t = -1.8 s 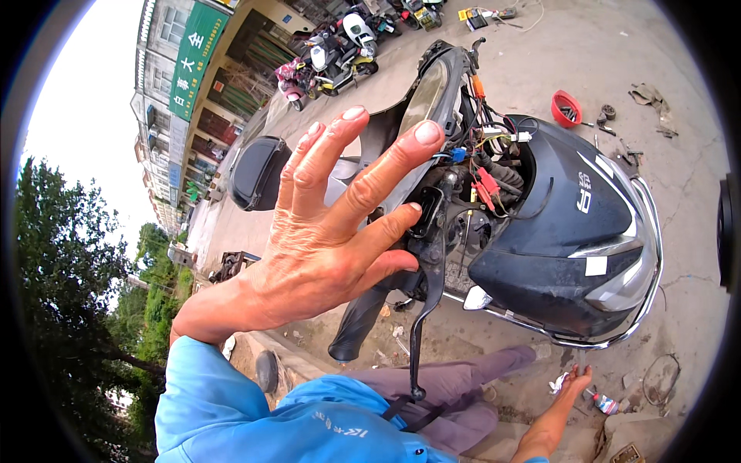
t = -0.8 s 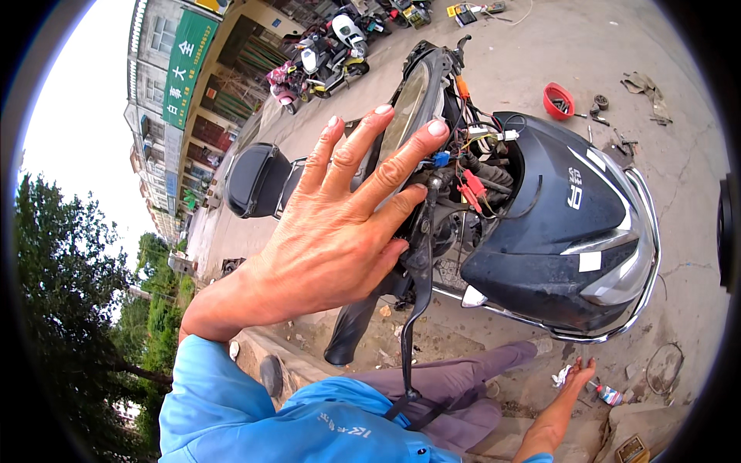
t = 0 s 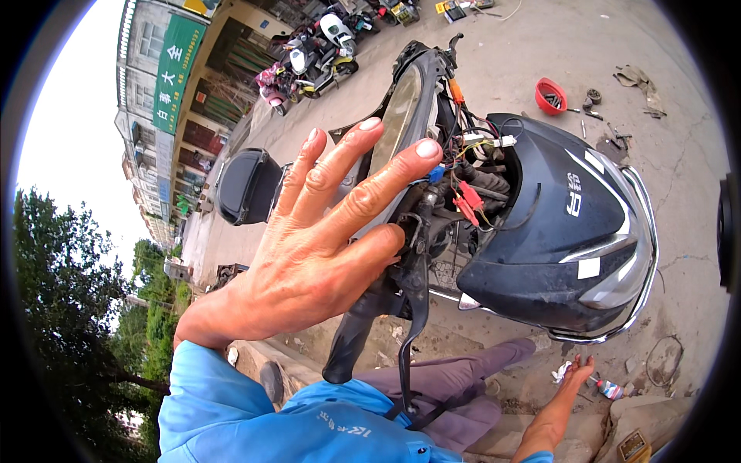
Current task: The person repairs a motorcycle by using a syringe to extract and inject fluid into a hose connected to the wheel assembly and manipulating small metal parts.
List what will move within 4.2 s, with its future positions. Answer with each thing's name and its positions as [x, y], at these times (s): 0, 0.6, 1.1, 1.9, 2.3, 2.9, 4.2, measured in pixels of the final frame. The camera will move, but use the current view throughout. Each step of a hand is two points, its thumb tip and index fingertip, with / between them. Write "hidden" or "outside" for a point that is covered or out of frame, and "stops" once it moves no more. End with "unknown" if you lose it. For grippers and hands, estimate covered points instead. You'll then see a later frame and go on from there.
plastic syringe with gray hose: hidden hidden [565, 338] [575, 349] [573, 346] [569, 345] [575, 354]
left hand: [373, 264]/[373, 244] [354, 276]/[366, 271] [354, 212]/[375, 190] [472, 410]/[488, 405] [539, 401]/[537, 388] [574, 325]/[571, 334] [579, 329]/[576, 337]
right hand: [593, 356]/[590, 355] [593, 357]/[591, 357] [583, 347]/[576, 347] [582, 352]/[577, 354] [578, 348]/[573, 354] [571, 357]/[569, 363] [588, 359]/[580, 357]

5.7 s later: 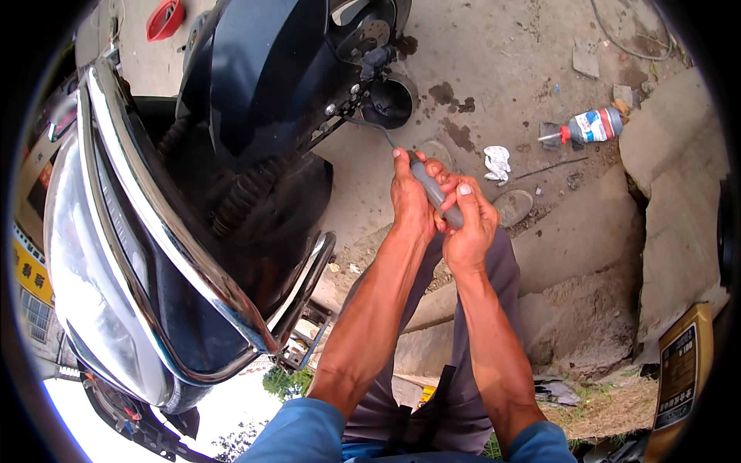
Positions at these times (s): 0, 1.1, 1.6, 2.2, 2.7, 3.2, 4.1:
plastic syringe with gray hose: [433, 189] [429, 189] [425, 187] [421, 186] [419, 184] stops
left hand: [395, 150]/[421, 159] [391, 150]/[419, 159] [385, 149]/[415, 159] [385, 150]/[413, 157] [384, 149]/[411, 156] [377, 146]/[408, 154] [377, 150]/[406, 157]
right hand: [466, 185]/[448, 208] [462, 183]/[444, 208] [461, 180]/[441, 205] [457, 179]/[437, 204] [454, 176]/[435, 196] [452, 174]/[434, 198] unknown

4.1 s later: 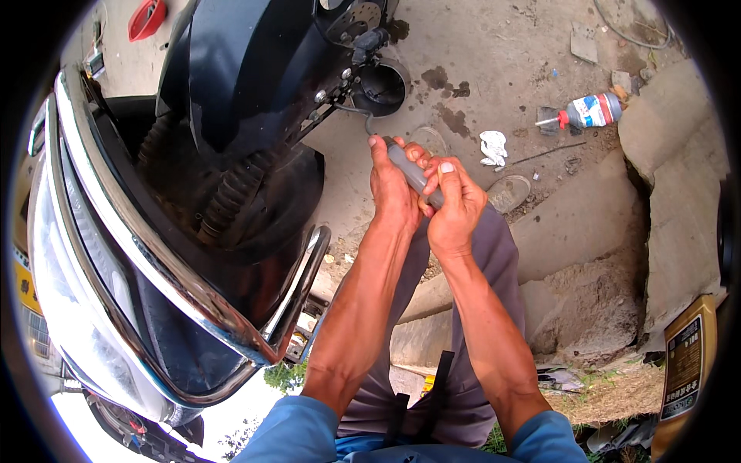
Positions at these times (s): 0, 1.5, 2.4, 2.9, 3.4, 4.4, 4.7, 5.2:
plastic syringe with gray hose: [411, 171] [412, 169] [408, 167] [407, 168] [405, 166] [437, 161] [461, 150] hidden
left hand: [371, 139]/[402, 145] [370, 140]/[403, 143] [370, 140]/[402, 143] [367, 138]/[400, 143] [366, 139]/[401, 144] [451, 224]/[432, 200] [399, 443]/[394, 433] outside

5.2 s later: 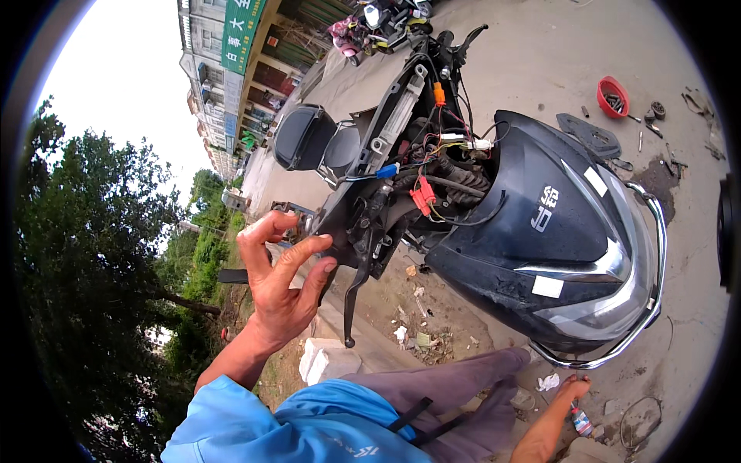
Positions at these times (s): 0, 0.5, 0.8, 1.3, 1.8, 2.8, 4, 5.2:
small black rubber reservoir seal: hidden [361, 220] [342, 238] [344, 295] [346, 308] [420, 350] [541, 344] [566, 310]
left hand: [330, 265]/[325, 242] [340, 240]/[340, 228] [342, 258]/[333, 253] [343, 307]/[333, 299] [346, 318]/[333, 309] [419, 358]/[405, 349] [541, 344]/[537, 344] [564, 316]/[567, 311]
right hand: [588, 378]/[586, 378] [596, 374]/[594, 371] [607, 371]/[604, 369] [614, 370]/[611, 369] [612, 374]/[608, 374] [579, 374]/[576, 374] [563, 375]/[558, 374] [561, 365]/[563, 359]

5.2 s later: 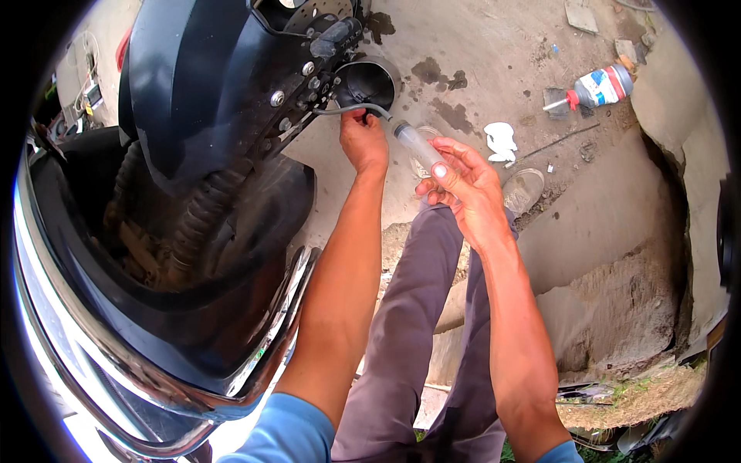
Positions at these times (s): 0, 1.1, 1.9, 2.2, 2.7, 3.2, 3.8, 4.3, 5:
plastic syringe with gray hose: [421, 149] [426, 170] [428, 175] [431, 174] [439, 173] [444, 165] [436, 168] [448, 172] [498, 243]
left hand: [369, 115]/[360, 109] [321, 120]/[343, 108] [304, 106]/[314, 102] [314, 110]/[325, 103] [317, 110]/[328, 109] [318, 111]/[328, 108] [311, 109]/[326, 102] [343, 123]/[362, 123] [388, 204]/[386, 174]
right hand: [436, 165]/[435, 144] [440, 195]/[439, 166] [445, 194]/[440, 168] [446, 195]/[441, 170] [451, 194]/[448, 169] [458, 189]/[456, 166] [449, 189]/[449, 172] [460, 191]/[461, 180] [497, 274]/[499, 236]

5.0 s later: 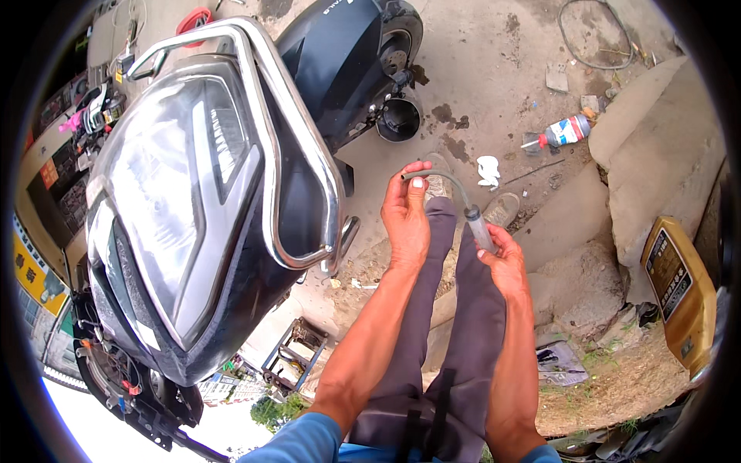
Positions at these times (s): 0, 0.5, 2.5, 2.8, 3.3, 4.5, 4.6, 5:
plastic syringe with gray hose: [480, 231] [538, 318] outside outside outside outside stops
left hand: [420, 177]/[419, 164] [375, 426]/[355, 373] [214, 441]/[229, 438] [218, 441]/[233, 431] [216, 439]/[232, 432] [217, 437]/[238, 422] [208, 439]/[232, 439] [212, 439]/[232, 436]
right hand: [480, 253]/[482, 227] [523, 345]/[529, 312] outside outside outside outside stops

